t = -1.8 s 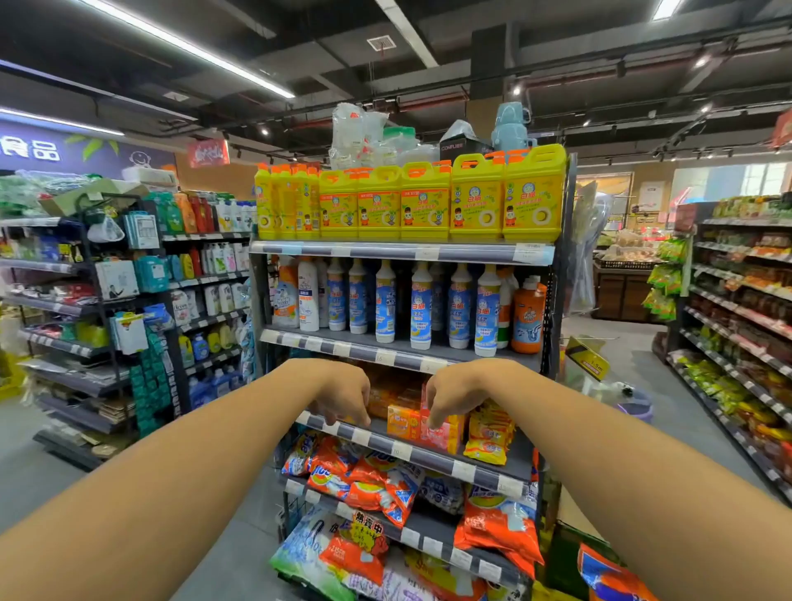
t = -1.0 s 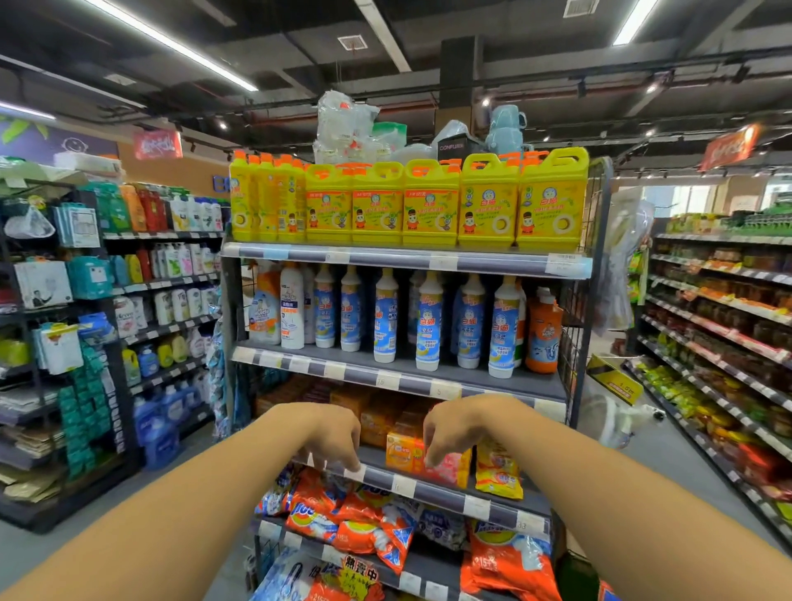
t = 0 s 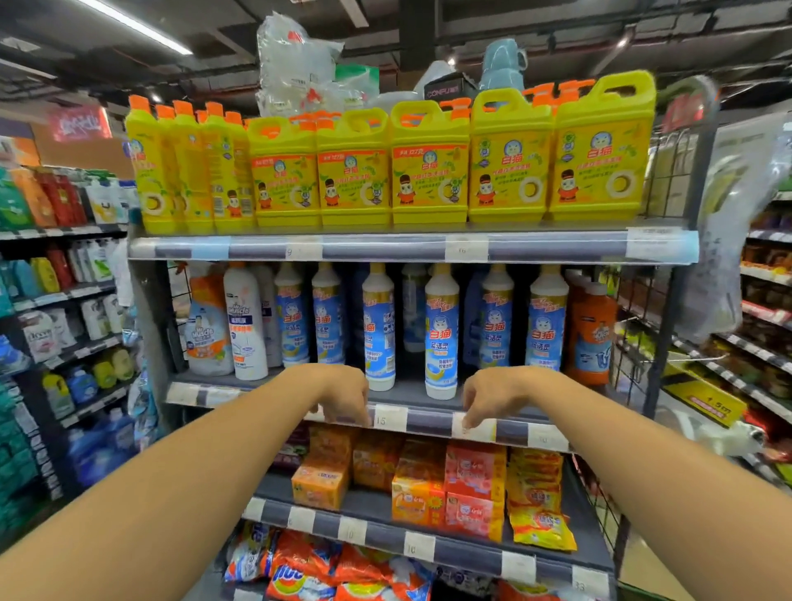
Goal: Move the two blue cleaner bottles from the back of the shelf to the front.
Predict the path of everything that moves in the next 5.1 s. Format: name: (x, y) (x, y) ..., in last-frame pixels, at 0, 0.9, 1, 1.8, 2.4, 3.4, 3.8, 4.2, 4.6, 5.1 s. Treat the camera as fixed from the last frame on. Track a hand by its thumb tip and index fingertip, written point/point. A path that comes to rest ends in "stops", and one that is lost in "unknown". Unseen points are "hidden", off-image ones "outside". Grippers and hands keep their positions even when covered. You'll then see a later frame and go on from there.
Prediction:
white cleaner bottle with blue label and gold cap: (379, 328) (378, 322) (380, 319) (401, 311) (403, 310) (397, 305) stops
white cleaner bottle with blue label and gold cap: (442, 332) (441, 329) (440, 325) (438, 315) (437, 314) (438, 307) stops
white cleaner bottle with blue label and gold cap: (292, 320) (292, 320) (292, 320) (292, 320) (292, 320) (292, 320) (292, 320) (292, 320) (293, 306) (309, 312)
left hand: (371, 418)/(358, 411) (395, 358)/(382, 336) (397, 355)/(384, 333) (421, 337)/(404, 319) (418, 355)/(406, 336) (363, 385)/(373, 358) (302, 384)/(305, 365) (299, 347)/(280, 322) (306, 340)/(280, 319) (327, 336)/(305, 318)
right hand: (460, 421)/(472, 408) (421, 361)/(449, 346) (421, 357)/(448, 343) (422, 336)/(445, 324) (425, 344)/(447, 333) (390, 378)/(407, 361) (335, 376)/(350, 350) (315, 356)/(334, 330) (311, 339)/(331, 326) (327, 342)/(345, 327)

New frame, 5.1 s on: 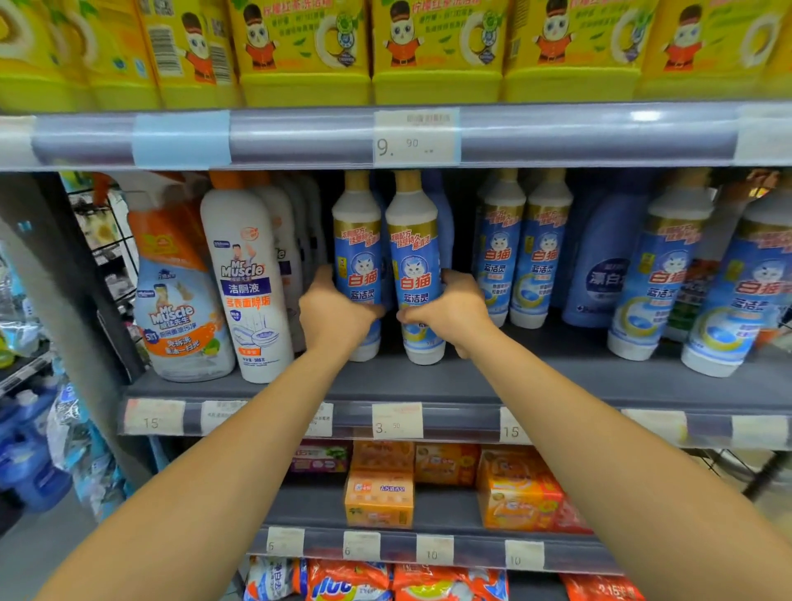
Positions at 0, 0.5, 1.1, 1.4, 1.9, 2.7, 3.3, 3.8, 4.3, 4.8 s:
white cleaner bottle with blue label and gold cap: (359, 266) (459, 266) (499, 267) (503, 267) stops
white cleaner bottle with blue label and gold cap: (416, 269) (532, 267) (561, 268) stops
white cleaner bottle with blue label and gold cap: (745, 280) (745, 280) (745, 280) (745, 280) (745, 280) (745, 280) (745, 280) (745, 280) (733, 281) (721, 282)
left hand: (392, 304)/(348, 276) (489, 300)/(445, 266) (522, 302)/(480, 268) (525, 312)/(485, 276) (517, 337)/(485, 306) (518, 334)/(486, 314) (614, 371)/(589, 329) (661, 344)/(622, 301) (675, 324)/(620, 277) (662, 325)/(611, 280)
right hand: (397, 314)/(417, 287) (499, 305)/(521, 281) (527, 305)/(546, 282) (531, 310)/(557, 284) (528, 330)/(556, 308) (535, 333)/(557, 315) (645, 365)/(650, 323) (744, 369)/(766, 326) (704, 326)/(735, 293) (684, 321)/(708, 292)

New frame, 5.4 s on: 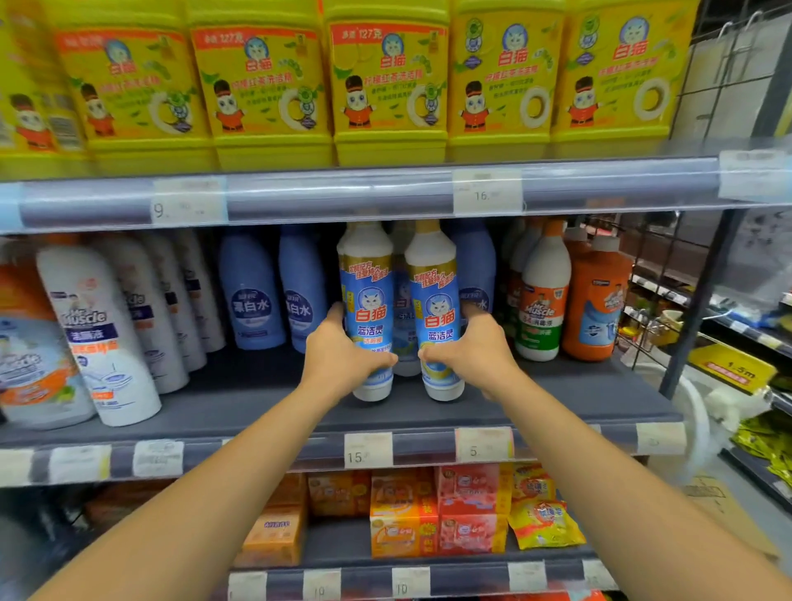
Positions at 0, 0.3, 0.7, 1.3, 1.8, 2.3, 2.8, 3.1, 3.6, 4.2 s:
white cleaner bottle with blue label and gold cap: (369, 310) (351, 313) (353, 312) stops
white cleaner bottle with blue label and gold cap: (436, 310) (418, 311) (411, 310) (409, 309) (403, 308) (394, 300) stops
blue bleach bottle: (251, 290) (251, 290) (251, 290) (251, 290) (251, 290) (251, 290) (248, 285) (256, 287) (261, 287) (210, 310)
blue bleach bottle: (303, 288) (303, 288) (303, 288) (303, 288) (303, 288) (303, 288) (302, 285) (305, 289) (302, 289) (266, 311)
left hand: (395, 358)/(360, 314) (382, 363)/(346, 321) (384, 368)/(347, 325) (381, 383)/(352, 352) (358, 385)/(342, 357) (256, 393)/(250, 364) (262, 336)/(224, 301) (271, 324)/(238, 307) (274, 320)/(261, 310) (226, 343)/(212, 338)
right hand: (416, 354)/(436, 319) (399, 355)/(417, 321) (392, 353)/(414, 319) (390, 374)/(416, 344) (399, 368)/(422, 335) (283, 392)/(293, 345) (279, 342)/(332, 305) (286, 319)/(315, 307) (281, 317)/(305, 310) (242, 340)/(283, 332)

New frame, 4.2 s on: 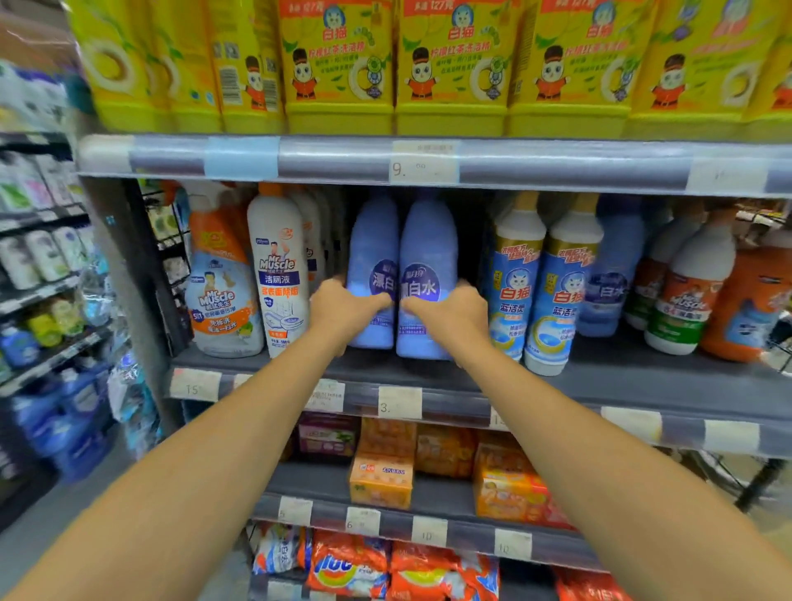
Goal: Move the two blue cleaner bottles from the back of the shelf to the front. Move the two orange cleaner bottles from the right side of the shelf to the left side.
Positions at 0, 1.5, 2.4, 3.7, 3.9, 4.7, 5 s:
blue bleach bottle: (372, 269) (662, 371) (633, 322) (657, 298) (656, 297) (653, 288) (658, 288)
blue bleach bottle: (427, 274) (770, 336) (640, 281) hidden hidden hidden hidden
left hand: (392, 300)/(370, 295) (668, 436)/(641, 403) (637, 384)/(610, 352) (649, 362)/(640, 329) (645, 365)/(636, 327) (677, 358)/(591, 314) (684, 358)/(591, 318)
right hand: (405, 299)/(436, 296) (721, 370)/(705, 353) (607, 347)/(620, 316) (705, 419)/(685, 368) stops

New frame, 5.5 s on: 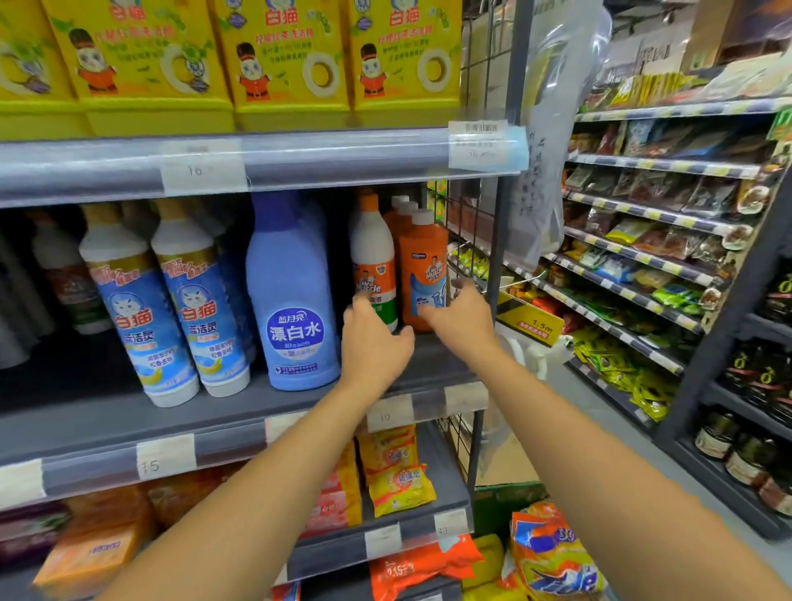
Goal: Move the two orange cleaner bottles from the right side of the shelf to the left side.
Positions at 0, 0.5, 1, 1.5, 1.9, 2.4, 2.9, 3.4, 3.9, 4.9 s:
white Mr Muscle bottle with orange cap: (372, 263) (373, 262) (381, 264) (374, 314) (268, 416) (33, 458) outside outside outside (45, 283)
orange Mr Muscle bottle with white cap: (424, 271) (422, 270) (437, 267) (450, 317) (377, 403) (179, 430) outside outside (82, 302) (110, 284)
left hand: (407, 325)/(372, 292) (395, 304)/(358, 290) (404, 301)/(383, 282) (412, 374)/(367, 328) (336, 475)/(277, 421) (142, 502)/(86, 456) outside outside (59, 338)/(35, 320) (101, 340)/(71, 323)
right hand: (420, 304)/(442, 289) (398, 296)/(427, 274) (407, 294)/(444, 264) (408, 358)/(460, 312) (327, 446)/(382, 391) (127, 466)/(209, 407) outside/(44, 386) outside/(55, 342) (60, 326)/(121, 301) (102, 333)/(156, 305)

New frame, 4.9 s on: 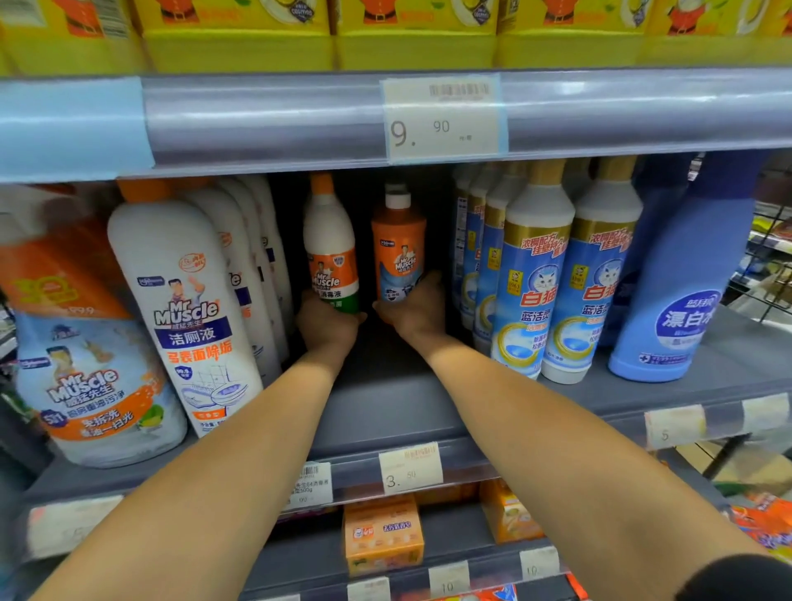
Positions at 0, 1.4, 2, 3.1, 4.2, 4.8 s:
white Mr Muscle bottle with orange cap: (713, 220) (713, 220) (713, 220) (713, 220) (660, 222) (710, 242)
orange Mr Muscle bottle with white cap: (708, 228) (708, 228) (708, 228) (708, 228) (693, 235) (750, 245)
left hand: (366, 314)/(327, 293) (395, 356)/(370, 339) (529, 449)/(498, 388) outside (656, 269)/(611, 251) (698, 282)/(664, 267)
right hand: (373, 306)/(415, 278) (401, 359)/(413, 332) (567, 427)/(563, 365) outside (663, 255)/(669, 246) (707, 264)/(738, 240)

